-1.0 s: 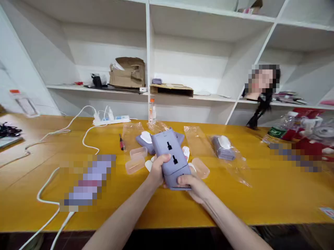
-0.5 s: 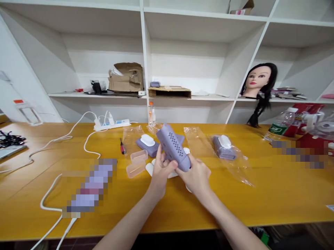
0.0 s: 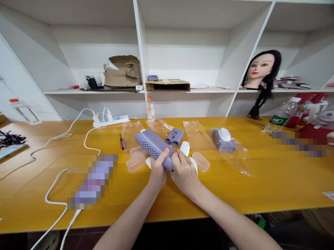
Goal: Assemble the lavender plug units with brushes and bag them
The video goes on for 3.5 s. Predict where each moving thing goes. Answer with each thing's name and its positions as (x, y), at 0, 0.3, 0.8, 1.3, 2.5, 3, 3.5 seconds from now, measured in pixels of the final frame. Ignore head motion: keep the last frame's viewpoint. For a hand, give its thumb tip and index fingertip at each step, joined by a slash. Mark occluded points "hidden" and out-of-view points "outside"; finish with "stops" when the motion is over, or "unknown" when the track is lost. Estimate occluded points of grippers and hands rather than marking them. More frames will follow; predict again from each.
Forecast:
lavender perforated housing: (153, 146) (151, 144) (150, 144) (151, 142) (151, 140) (153, 139) (149, 135)
lavender end cap with strap: (169, 162) (168, 160) (167, 160) (167, 158) (168, 157) (167, 154) (162, 149)
left hand: (167, 148)/(169, 146) (165, 147)/(166, 145) (165, 146)/(164, 145) (164, 145)/(165, 142) (162, 140)/(164, 142) (162, 139)/(164, 139) (156, 134)/(159, 136)
right hand: (177, 160)/(172, 154) (175, 158)/(171, 154) (173, 158)/(169, 156) (170, 159)/(171, 151) (171, 162)/(171, 155) (170, 158)/(170, 152) (164, 153)/(166, 147)

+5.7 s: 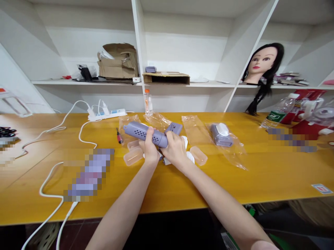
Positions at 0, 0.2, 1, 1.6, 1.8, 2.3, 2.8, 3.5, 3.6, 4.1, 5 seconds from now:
lavender perforated housing: (140, 132) (142, 131) (165, 117) (162, 118) (166, 119) (165, 123) (164, 121) (158, 126) (158, 126) (160, 127) (161, 126)
lavender end cap with strap: (161, 140) (161, 140) (169, 136) (166, 137) (169, 139) (169, 142) (169, 140) (163, 146) stops
right hand: (162, 144)/(164, 139) (161, 143)/(164, 139) (167, 135)/(165, 132) (166, 140)/(164, 133) (165, 143)/(165, 136) (164, 145)/(165, 136) (163, 143)/(165, 135) (159, 151)/(160, 142) (159, 151)/(160, 141) (161, 152)/(161, 142) (160, 151)/(162, 144)

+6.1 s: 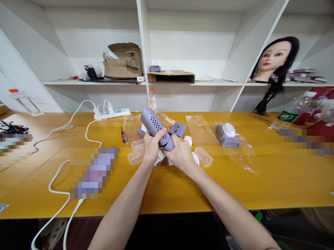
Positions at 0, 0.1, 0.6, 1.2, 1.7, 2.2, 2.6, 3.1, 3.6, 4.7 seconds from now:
lavender perforated housing: (153, 126) (152, 125) (163, 133) (164, 145) (163, 143) (161, 145) (162, 139) (168, 120) (157, 125) (150, 128)
lavender end cap with strap: (167, 142) (166, 141) (178, 147) (184, 158) (183, 157) (180, 158) (181, 152) (179, 132) (168, 142) (170, 139)
left hand: (163, 129)/(160, 129) (163, 127)/(160, 128) (167, 150)/(177, 125) (173, 153)/(182, 144) (171, 153)/(180, 143) (169, 154)/(178, 144) (172, 150)/(179, 139) (169, 123)/(162, 114) (168, 127)/(165, 128) (164, 125)/(161, 126)
right hand: (165, 147)/(167, 141) (164, 146)/(166, 141) (175, 154)/(176, 148) (182, 168)/(183, 161) (183, 169)/(183, 160) (181, 169)/(180, 161) (181, 161)/(180, 155) (173, 139)/(176, 133) (170, 145)/(171, 140) (170, 141)/(172, 136)

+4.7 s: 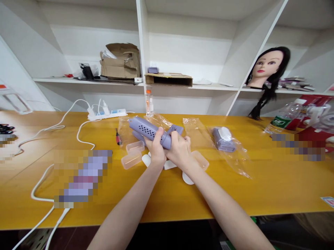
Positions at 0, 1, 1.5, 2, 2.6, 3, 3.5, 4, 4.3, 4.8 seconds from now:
lavender perforated housing: (146, 131) (153, 125) (151, 126) (150, 128) (148, 126) (145, 128) (137, 131) (123, 128) (147, 129) (151, 133)
lavender end cap with strap: (166, 142) (165, 146) (165, 145) (165, 144) (162, 140) (162, 144) (164, 145) (189, 135) (191, 138) (181, 145)
left hand: (160, 128)/(157, 129) (164, 131)/(162, 130) (163, 132)/(161, 130) (162, 131)/(160, 130) (159, 132)/(157, 124) (143, 123)/(148, 121) (138, 124)/(143, 123) (126, 122)/(132, 124) (145, 124)/(148, 124) (148, 125)/(152, 124)
right hand: (166, 145)/(168, 139) (165, 148)/(167, 143) (165, 148)/(166, 141) (165, 147)/(165, 138) (155, 154)/(160, 134) (158, 155)/(162, 138) (159, 158)/(164, 136) (178, 141)/(189, 134) (181, 139)/(191, 140) (172, 148)/(182, 140)

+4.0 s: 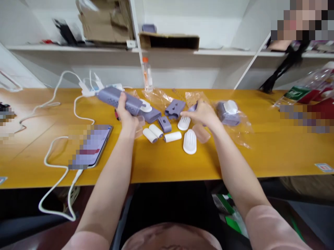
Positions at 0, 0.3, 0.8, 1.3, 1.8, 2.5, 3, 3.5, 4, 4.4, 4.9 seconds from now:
lavender perforated housing: (120, 101) (147, 103) (152, 106) (152, 108) (149, 110) (154, 112) (150, 110) (158, 114) (158, 114) (157, 114) (141, 107)
lavender end cap with strap: (193, 109) (195, 112) (184, 120) (178, 120) (182, 121) (178, 123) (183, 108) (179, 113) (180, 113) (190, 108) (180, 121)
left hand: (123, 94)/(129, 97) (144, 96)/(148, 96) (147, 97)/(152, 98) (148, 101)/(152, 101) (146, 103)/(149, 103) (150, 105)/(154, 105) (144, 102)/(153, 101) (148, 105)/(163, 105) (146, 105)/(164, 101) (146, 103)/(161, 101) (131, 101)/(142, 95)
right hand: (181, 115)/(193, 109) (185, 113)/(195, 115) (174, 123)/(185, 114) (169, 122)/(179, 113) (196, 135)/(191, 110) (188, 137)/(175, 122) (188, 110)/(188, 101) (186, 123)/(175, 108) (177, 135)/(175, 107) (182, 115)/(188, 106) (175, 130)/(178, 118)

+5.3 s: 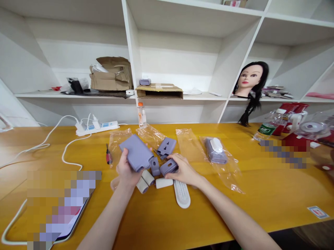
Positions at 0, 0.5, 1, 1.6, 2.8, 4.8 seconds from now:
lavender perforated housing: (137, 153) (138, 157) (143, 188) (161, 207) (160, 204) (160, 204)
bagged lavender unit with white brush: (216, 150) (216, 150) (216, 150) (216, 150) (215, 147) (142, 158)
small white clip: hidden (177, 158) (176, 156) (187, 155) hidden (236, 164)
left hand: (129, 148)/(139, 141) (134, 152)/(138, 150) (142, 172)/(146, 162) (160, 196)/(166, 184) (170, 203)/(183, 192) (131, 148)/(130, 142)
right hand: (166, 178)/(166, 159) (178, 160)/(176, 154) (176, 162)/(175, 157) (187, 155)/(187, 152) (212, 153)/(223, 149) (164, 190)/(156, 180)

